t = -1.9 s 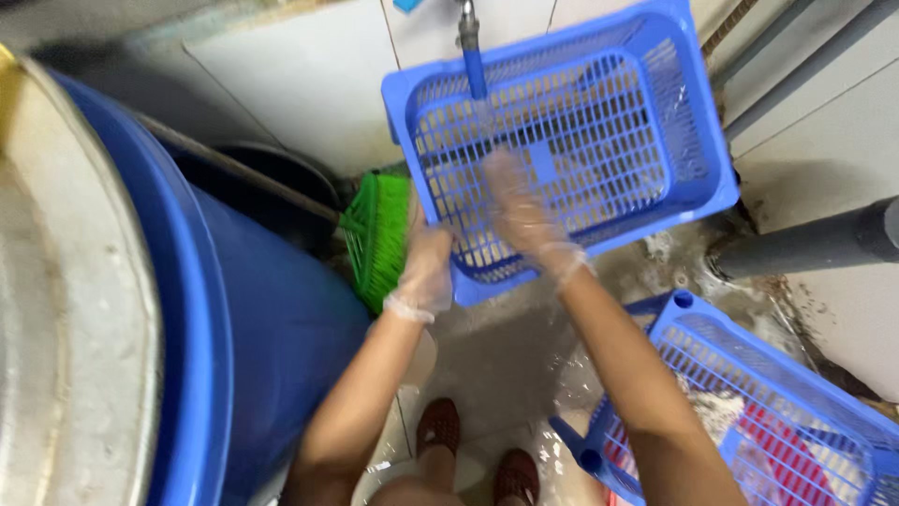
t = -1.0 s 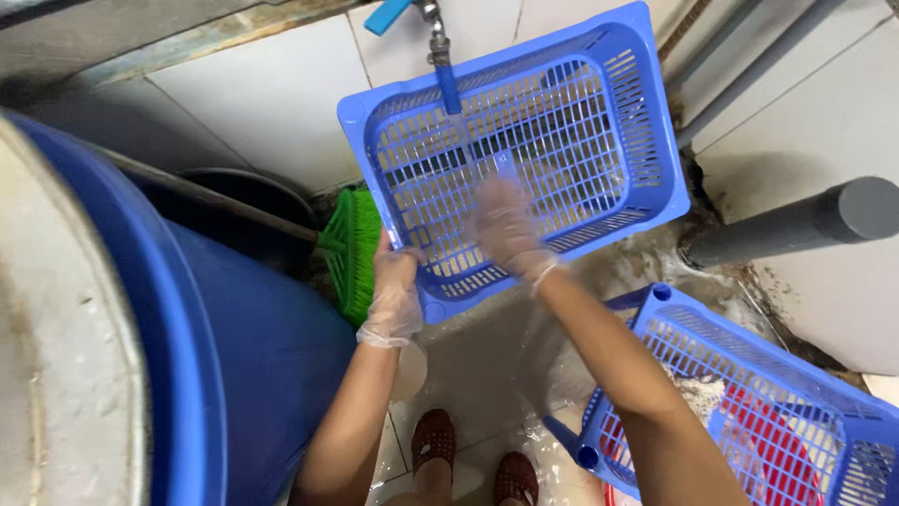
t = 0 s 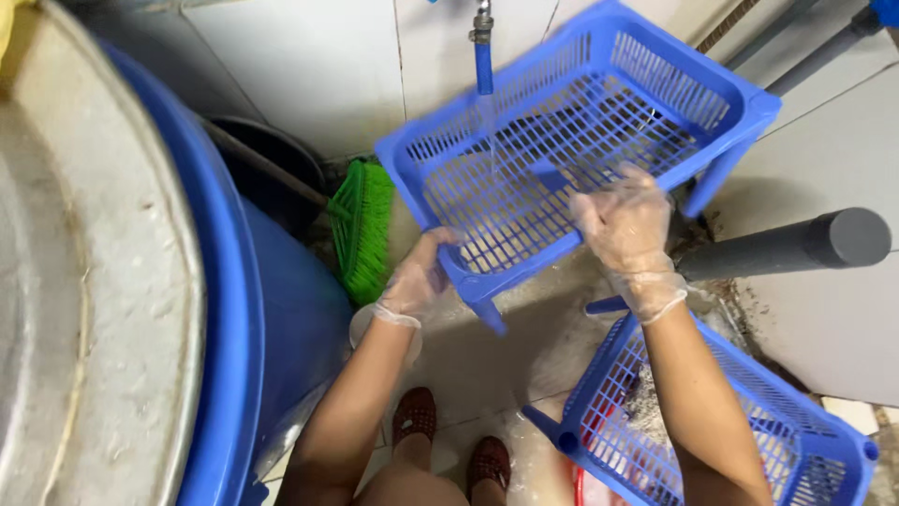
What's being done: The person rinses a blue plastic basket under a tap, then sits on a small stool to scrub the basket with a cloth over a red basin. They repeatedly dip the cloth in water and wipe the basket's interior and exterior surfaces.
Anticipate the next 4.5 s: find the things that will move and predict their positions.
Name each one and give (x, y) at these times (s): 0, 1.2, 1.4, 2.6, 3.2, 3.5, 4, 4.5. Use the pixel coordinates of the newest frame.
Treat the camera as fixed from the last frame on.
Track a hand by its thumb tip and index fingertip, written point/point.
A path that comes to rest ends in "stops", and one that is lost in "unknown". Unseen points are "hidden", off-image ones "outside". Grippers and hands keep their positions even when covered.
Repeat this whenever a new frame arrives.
blue plastic basket with legs: (562, 162) (536, 117) (543, 155) (488, 139) (494, 147) (503, 147) (502, 161) (568, 114)
left hand: (453, 233)/(468, 231) (446, 166)/(497, 182) (447, 148)/(474, 153) (388, 167)/(398, 186) (399, 196)/(396, 207) (401, 199)/(398, 214) (401, 201)/(399, 213) (456, 124)/(454, 137)
right hand: (569, 195)/(590, 213) (491, 216)/(497, 145) (463, 204)/(470, 148) (540, 85)/(542, 96) (540, 130)/(552, 117) (549, 130)/(564, 119) (544, 174)/(539, 180) (559, 156)/(552, 155)

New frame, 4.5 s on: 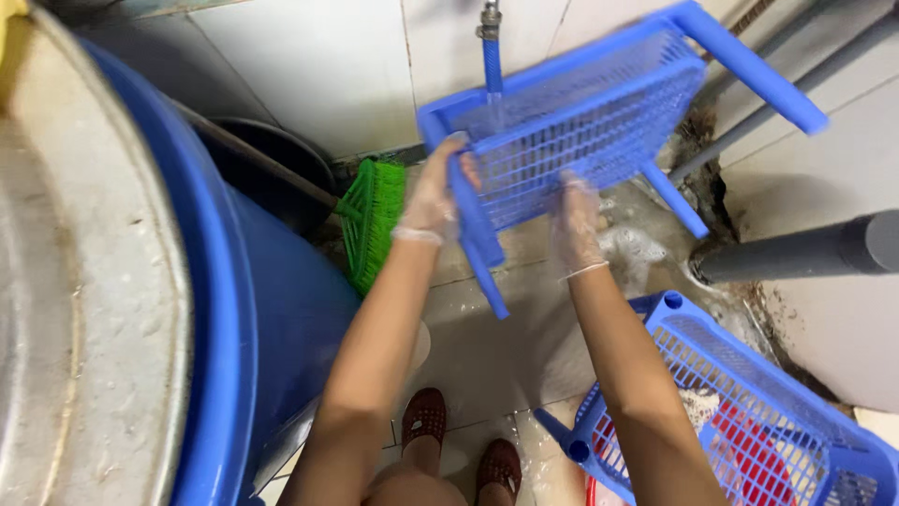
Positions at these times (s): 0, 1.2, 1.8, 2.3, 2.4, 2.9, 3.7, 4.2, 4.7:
blue plastic basket with legs: (576, 126) (598, 149) (619, 209) (822, 365) (860, 382) outside outside outside outside
left hand: (462, 137)/(461, 151) (496, 149)/(495, 166) (615, 239)/(536, 234) (751, 493)/(644, 464) outside/(671, 439) outside outside outside outside
right hand: (567, 168)/(560, 166) outside (718, 210)/(710, 196) outside outside outside outside outside outside

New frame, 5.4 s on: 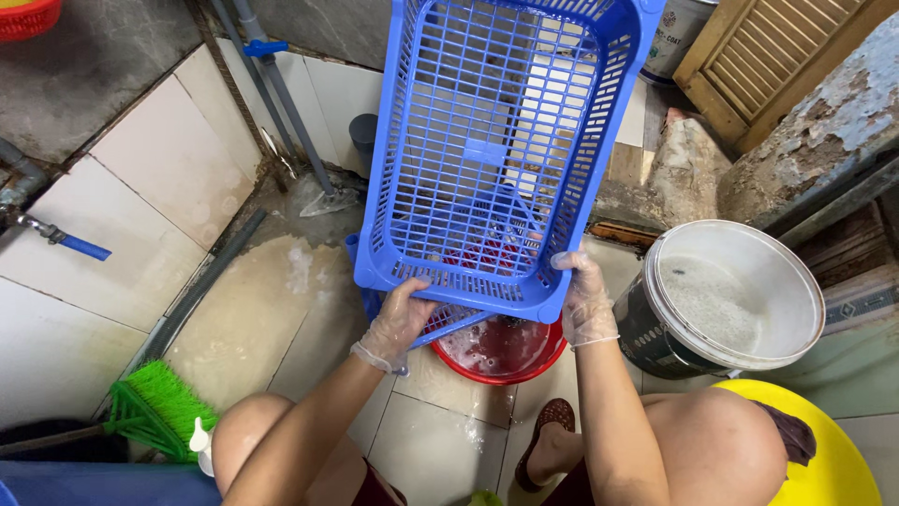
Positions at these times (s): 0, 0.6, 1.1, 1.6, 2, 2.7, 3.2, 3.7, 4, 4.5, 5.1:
blue plastic basket with legs: (492, 152) (604, 128) (683, 98) (674, 61) (639, 81) (626, 80) (618, 89) (627, 114) stops
blue plastic basket with legs: (435, 288) (435, 288) (435, 288) (435, 288) (435, 288) (435, 288) (435, 288) (435, 288) (435, 288) (478, 261) (478, 265)
red plastic basin: (499, 320) (499, 320) (499, 320) (499, 320) (499, 320) (499, 320) (499, 320) (499, 320) (499, 320) (499, 320) (520, 307)
left hand: (425, 283)/(427, 256) (528, 275)/(531, 265) (588, 208)/(591, 205) (617, 146)/(616, 146) (578, 159)/(578, 161) (556, 155)/(549, 154) (554, 149)/(551, 151) (553, 152)/(551, 152) (524, 180)/(528, 177) (440, 279)/(433, 270) (404, 324)/(390, 324)
right hand: (559, 259)/(543, 218) (701, 243)/(688, 208) (780, 243)/(746, 228) (693, 137)/(668, 139) (653, 132)/(646, 135) (631, 117)/(623, 128) (627, 128)/(612, 137) (593, 147)/(585, 147) (580, 146)/(571, 147) (524, 328)/(516, 325) (495, 384)/(485, 363)

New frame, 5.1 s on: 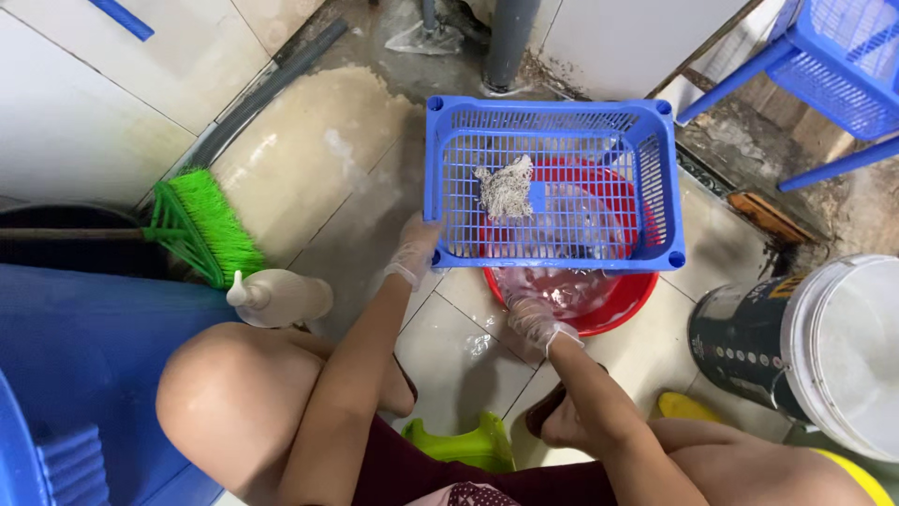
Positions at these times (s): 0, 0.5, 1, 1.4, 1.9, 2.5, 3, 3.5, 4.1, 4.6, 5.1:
blue plastic basket with legs: (551, 186) (560, 176) (575, 153) (592, 192) (589, 193) (588, 182) (593, 183) (593, 180) (592, 177) (597, 180) (598, 199)
grey-white stringy cloth: (506, 188) (506, 188) (506, 188) (506, 188) (520, 197) (558, 295) (527, 276) (530, 277) (532, 261) (474, 183) (505, 98)
left hand: (442, 218)/(426, 209) (459, 211)/(459, 205) (465, 217)/(467, 208) (493, 229)/(490, 205) (482, 230)/(480, 193) (488, 203)/(477, 176) (488, 196)/(467, 170) (488, 200)/(467, 174) (488, 189)/(490, 187) (471, 197)/(483, 196) (487, 190)/(488, 184)
right hand: (508, 314)/(506, 288) (506, 294)/(511, 281) (493, 277)/(481, 261) (530, 257)/(524, 249) (516, 214)/(509, 211) (567, 291)/(556, 289) (526, 279)/(534, 272) (527, 267)/(528, 245) (536, 267)/(529, 259) (485, 207)/(480, 174) (526, 120)/(526, 99)

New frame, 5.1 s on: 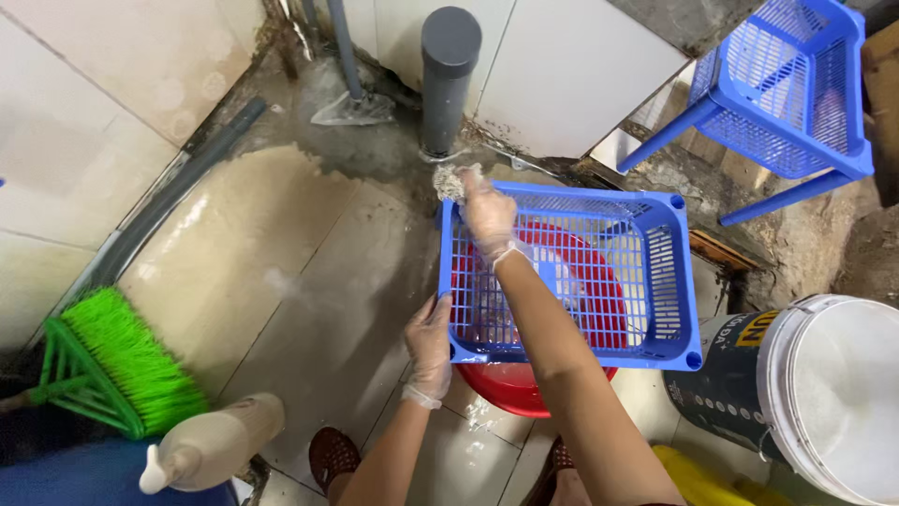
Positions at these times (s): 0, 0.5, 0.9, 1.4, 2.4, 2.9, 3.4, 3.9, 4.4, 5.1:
blue plastic basket with legs: (566, 275) (562, 273) (562, 263) (555, 266) (573, 263) (552, 259) (542, 271) (554, 278) (554, 276) (546, 272)
grey-white stringy cloth: (452, 181) (640, 202) (617, 308) (527, 371) (536, 335) (676, 265) (598, 228) (615, 306) (621, 261) (471, 237)
left hand: (447, 295)/(447, 284) (446, 295)/(447, 288) (451, 295)/(431, 273) (450, 317)/(446, 282) (510, 326)/(513, 305) (519, 360)/(485, 353) (505, 366)/(473, 355) (512, 370)/(481, 355) (514, 370)/(483, 350) (509, 373)/(477, 356)
right hand: (478, 194)/(474, 172) (655, 221)/(658, 201) (641, 306)/(621, 285) (527, 392)/(519, 347) (538, 352)/(547, 341) (674, 273)/(684, 258) (618, 233)/(619, 219) (596, 327)/(594, 319) (649, 261)/(646, 258) (480, 242)/(470, 228)

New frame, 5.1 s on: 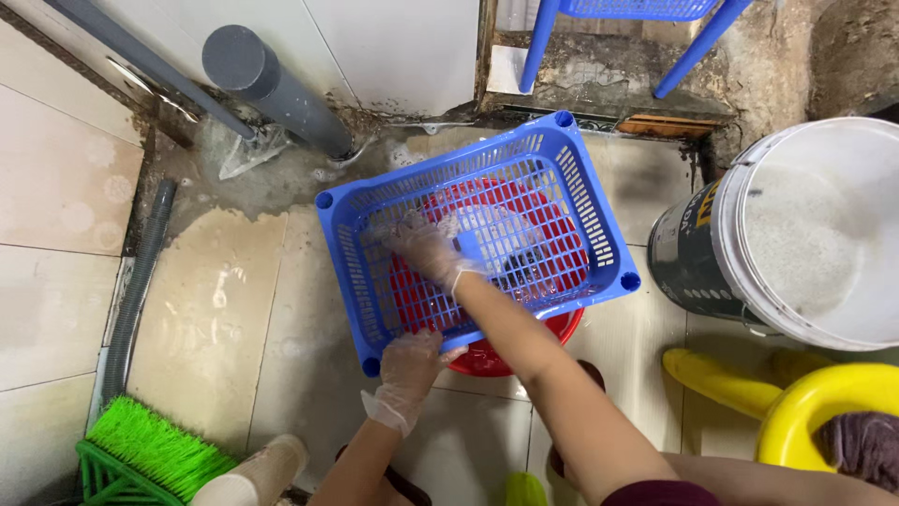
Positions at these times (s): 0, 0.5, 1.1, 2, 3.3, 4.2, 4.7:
blue plastic basket with legs: (471, 239) (476, 233) (472, 217) (477, 215) (477, 242) (465, 248) (481, 248)
grey-white stringy cloth: (398, 229) (509, 228) (490, 345) (518, 298) (644, 254) (354, 314) (320, 259)
left hand: (465, 351)/(431, 346) (470, 341)/(441, 328) (471, 323)/(438, 313) (473, 321)/(444, 321) (479, 343)/(444, 342) (329, 334)/(363, 313) (357, 324)/(380, 319)
right hand: (406, 232)/(391, 222) (517, 244)/(513, 222) (515, 342)/(488, 305) (529, 304)/(515, 284) (627, 266)/(653, 257) (365, 332)/(351, 314) (328, 271)/(309, 244)

